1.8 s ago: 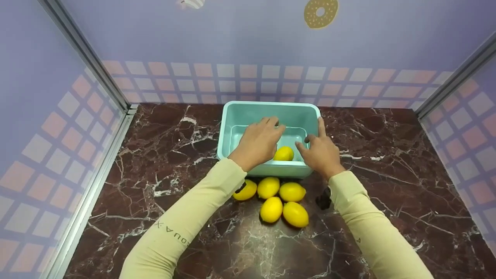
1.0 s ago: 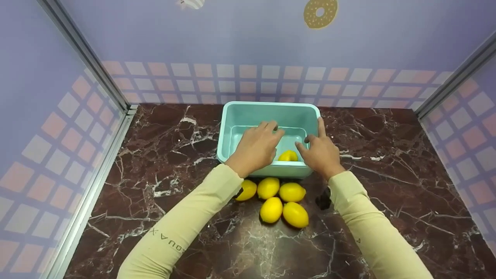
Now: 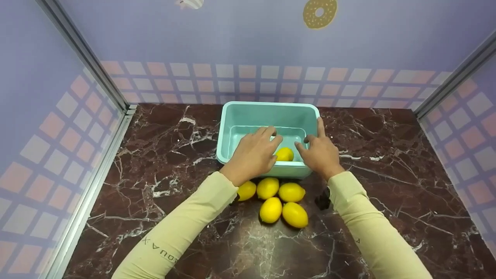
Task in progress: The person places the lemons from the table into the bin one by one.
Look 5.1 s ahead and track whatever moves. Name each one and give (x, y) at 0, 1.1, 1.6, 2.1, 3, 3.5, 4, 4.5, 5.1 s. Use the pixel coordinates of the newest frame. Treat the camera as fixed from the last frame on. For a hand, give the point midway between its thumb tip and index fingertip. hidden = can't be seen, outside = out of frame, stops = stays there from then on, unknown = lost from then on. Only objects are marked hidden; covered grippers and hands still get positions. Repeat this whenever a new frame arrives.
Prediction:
left hand: (275, 144) (271, 151) (268, 156) (267, 159) (264, 165) (262, 169) (260, 172) (260, 175) (258, 180)

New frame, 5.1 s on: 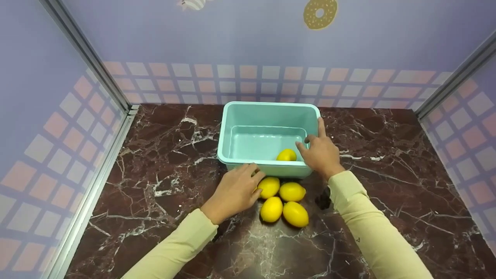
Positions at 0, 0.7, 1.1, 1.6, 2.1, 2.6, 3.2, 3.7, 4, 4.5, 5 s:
left hand: (259, 179) (255, 183) (255, 183) (254, 185) stops

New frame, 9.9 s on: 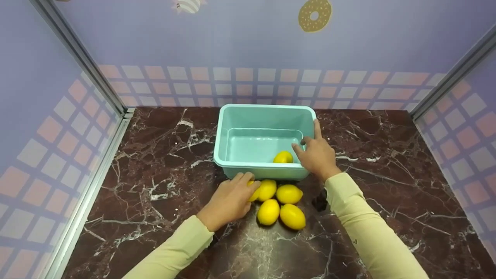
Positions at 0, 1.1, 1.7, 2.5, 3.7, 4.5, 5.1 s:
yellow lemon: (251, 191) (253, 187) (252, 185) (253, 183) (256, 176) (257, 173) (258, 169)
left hand: (250, 189) (251, 186) (251, 184) (251, 182) (254, 176) (254, 172) (256, 168)

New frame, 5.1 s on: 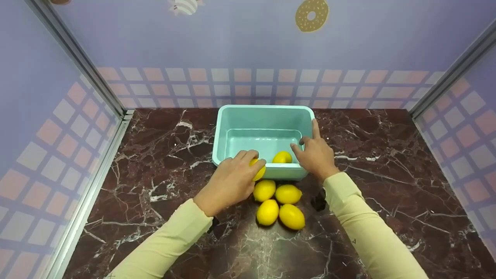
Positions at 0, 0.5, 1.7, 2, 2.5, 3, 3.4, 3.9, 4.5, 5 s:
yellow lemon: (257, 170) (256, 167) (261, 157) (261, 155) (262, 150) (263, 146) (264, 143) (265, 140) (266, 137) (267, 136)
left hand: (254, 168) (253, 164) (258, 156) (258, 154) (259, 149) (260, 145) (261, 141) (262, 139) (264, 137) (264, 135)

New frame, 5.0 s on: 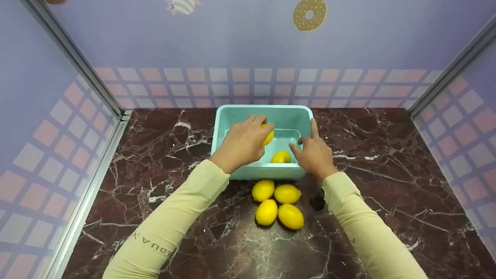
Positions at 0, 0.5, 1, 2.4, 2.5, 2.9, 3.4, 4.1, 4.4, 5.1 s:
yellow lemon: (265, 136) (265, 134) (266, 134) hidden hidden hidden hidden (234, 144) stops
left hand: (262, 135) (263, 133) (263, 133) (262, 131) (262, 132) (263, 136) (262, 141) (265, 149) (266, 153) (267, 158)

